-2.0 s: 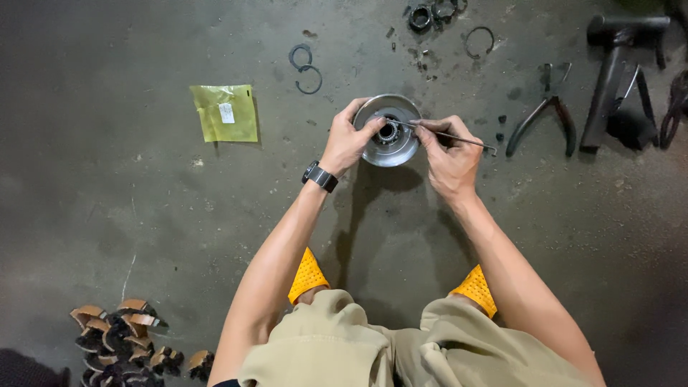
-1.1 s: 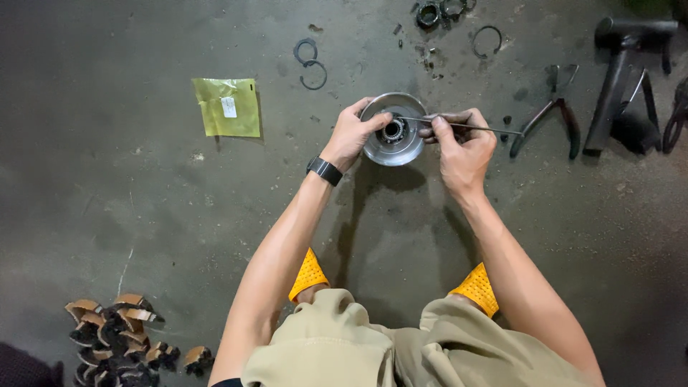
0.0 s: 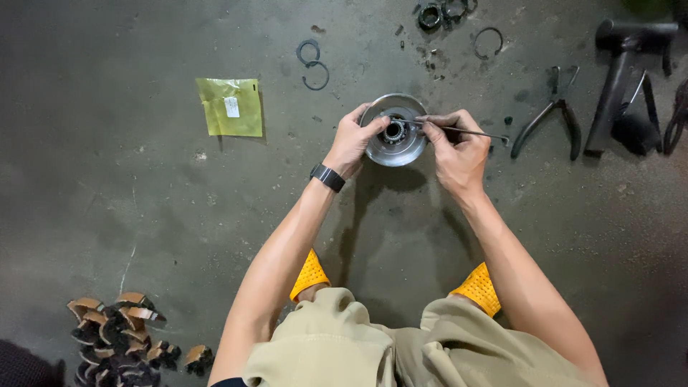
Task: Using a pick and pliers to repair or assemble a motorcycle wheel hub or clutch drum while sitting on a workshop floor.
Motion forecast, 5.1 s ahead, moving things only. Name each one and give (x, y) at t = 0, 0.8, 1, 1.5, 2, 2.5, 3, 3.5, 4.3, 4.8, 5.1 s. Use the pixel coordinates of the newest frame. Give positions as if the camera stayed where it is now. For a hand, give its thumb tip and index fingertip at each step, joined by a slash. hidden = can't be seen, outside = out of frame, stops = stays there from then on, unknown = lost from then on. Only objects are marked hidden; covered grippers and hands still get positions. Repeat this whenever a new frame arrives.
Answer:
thin metal pick: (449, 128) (463, 125) (462, 126) (455, 126) hidden hidden hidden hidden hidden (508, 131) (491, 131)
left hand: (387, 119)/(387, 106) (388, 123)/(387, 107) (382, 123)/(386, 104) (367, 122)/(370, 107) (352, 104)/(358, 97) (349, 101)/(355, 94) (405, 161)/(413, 140) (421, 184)/(425, 176) (411, 191)/(415, 177) (379, 116)/(383, 103) (376, 109)/(373, 103)
right hand: (426, 123)/(430, 124) (440, 119)/(443, 122) (439, 121)/(442, 124) (425, 120)/(425, 121) (666, 114)/(638, 107) (677, 199)/(678, 204) (580, 168)/(580, 159) (437, 182)/(441, 165) (429, 187)/(433, 177) (524, 112)/(487, 121) (517, 112)/(483, 119)

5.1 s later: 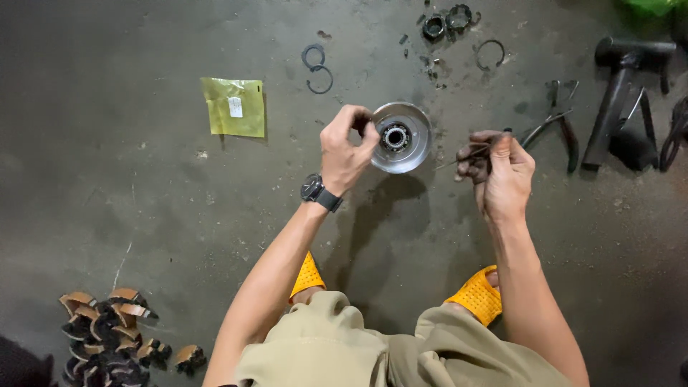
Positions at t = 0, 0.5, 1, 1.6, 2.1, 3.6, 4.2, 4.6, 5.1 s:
thin metal pick: (482, 151) (445, 126) hidden hidden hidden hidden hidden hidden hidden
flat pointed metal file: (648, 120) (648, 120) (648, 120) (596, 121) (538, 122) (471, 147) (468, 148) (475, 152) (488, 159)
left hand: (371, 124)/(368, 117) (403, 159)/(408, 145) (390, 154)/(396, 140) (358, 142)/(361, 133) (358, 138)/(360, 129) (393, 129)/(394, 118) (389, 126)/(385, 118) (387, 170)/(387, 157) (397, 125)/(395, 118)
right hand: (507, 134)/(474, 138) (417, 153)/(416, 148) (614, 128)/(624, 128) (679, 111)/(683, 93) (553, 123)/(537, 116) (461, 141)/(464, 139) (458, 144)/(461, 144) (479, 147)/(478, 150) (477, 153)/(479, 155)

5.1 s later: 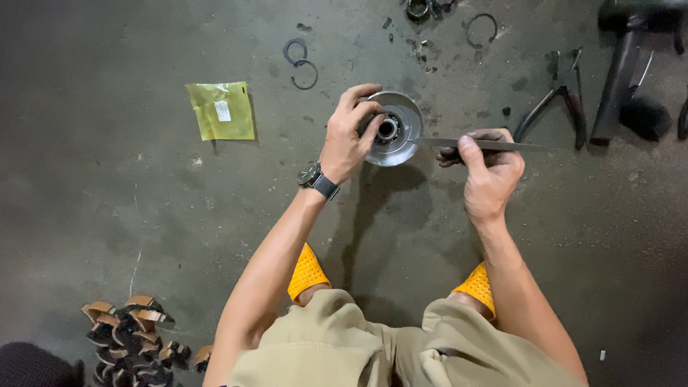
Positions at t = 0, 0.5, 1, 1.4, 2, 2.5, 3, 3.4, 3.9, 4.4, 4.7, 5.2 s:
flat pointed metal file: (477, 144) (458, 135) (445, 131) (443, 128) (438, 128) (453, 124) (446, 125) (451, 124) (457, 124) (462, 126) (461, 126) (443, 128)
left hand: (381, 118)/(378, 110) (383, 124)/(382, 112) (383, 125)/(382, 113) (383, 124)/(378, 112) (380, 123)/(373, 95) (373, 116)/(371, 104) (332, 125)/(328, 118) (302, 128)/(304, 122) (356, 113)/(359, 101) (377, 120)/(374, 111) (377, 119)/(375, 111) (379, 125)/(378, 113)
right hand: (467, 139)/(469, 141) (447, 131)/(452, 130) (434, 128)/(439, 126) (431, 125)/(435, 123) (428, 124)/(430, 124) (443, 121)/(445, 123) (435, 122)/(440, 120) (440, 122)/(444, 121) (448, 120)/(452, 118) (454, 121)/(456, 121) (452, 120)/(455, 120) (430, 124)/(437, 122)

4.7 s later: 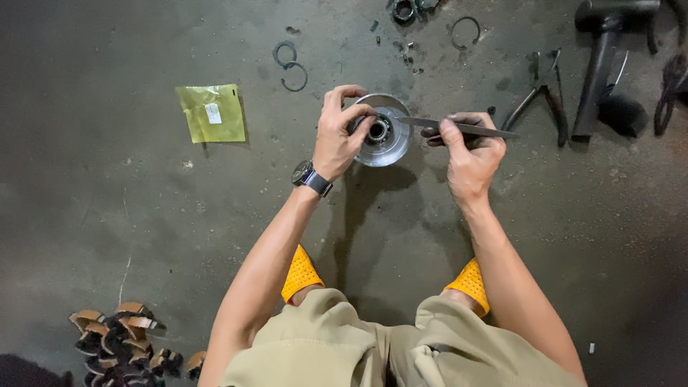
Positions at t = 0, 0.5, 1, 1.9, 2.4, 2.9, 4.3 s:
flat pointed metal file: (456, 127) (437, 129) (436, 128) stops
left hand: (371, 120)/(370, 113) (374, 127)/(373, 115) (375, 127)/(374, 116) (373, 120)/(365, 88) (371, 115)/(359, 100) (369, 121)/(369, 99) (357, 132)/(363, 120)
right hand: (447, 122)/(450, 122) (425, 125)/(431, 123) (425, 124)/(430, 123) (420, 117)/(422, 119) (425, 114)/(429, 115) (426, 117)/(428, 118) (425, 120)/(430, 121)

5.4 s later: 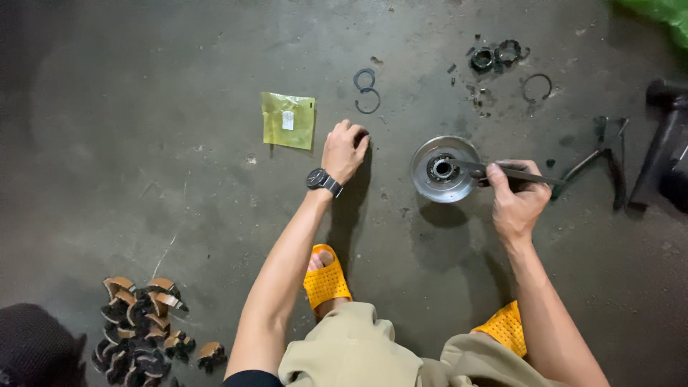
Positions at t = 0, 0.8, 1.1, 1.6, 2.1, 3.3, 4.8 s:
flat pointed metal file: (505, 172) (519, 171) (520, 174) (513, 174) (499, 173) (494, 167) hidden
left hand: (368, 138)/(365, 135) (427, 143)/(433, 133) (445, 155)/(445, 148) (444, 154)/(445, 145) (445, 161)/(447, 151) (442, 153)/(440, 124) (418, 134)/(421, 134)
right hand: (496, 167)/(498, 167) (519, 165)/(522, 166) (521, 167)/(522, 169) (511, 167)/(513, 169) (497, 168)/(501, 168) (492, 162)/(493, 164) (470, 163)/(466, 163)

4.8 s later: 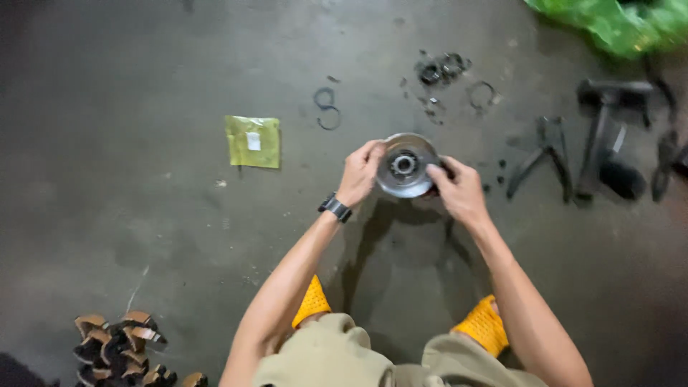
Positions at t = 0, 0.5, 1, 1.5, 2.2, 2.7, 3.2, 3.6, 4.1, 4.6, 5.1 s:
flat metal washer: (324, 98) (324, 98) (324, 98) (342, 77) (443, 203) (413, 227) (413, 220) (405, 151) (412, 157) stops
dark open snap ring: (329, 117) (322, 116) (316, 115) (329, 143) (350, 190) hidden hidden hidden hidden (399, 200) (426, 228)
left hand: (380, 146)/(384, 146) (318, 109)/(314, 98) (324, 134)/(313, 111) (320, 131)/(320, 110) (344, 180)/(352, 164) (399, 219)/(402, 216) (395, 218)/(398, 214) (361, 205)/(370, 194) (353, 204)/(365, 203) (388, 209)/(394, 197) (399, 233)/(415, 220)
right hand: (431, 168)/(429, 169) (432, 161)/(432, 154) (333, 71)/(323, 52) (337, 76)/(334, 63) (458, 233)/(450, 228) (432, 246)/(424, 238) (423, 212)/(422, 208) (407, 170)/(407, 161) (415, 182)/(417, 171) (420, 202)/(419, 200) (437, 233)/(434, 227)

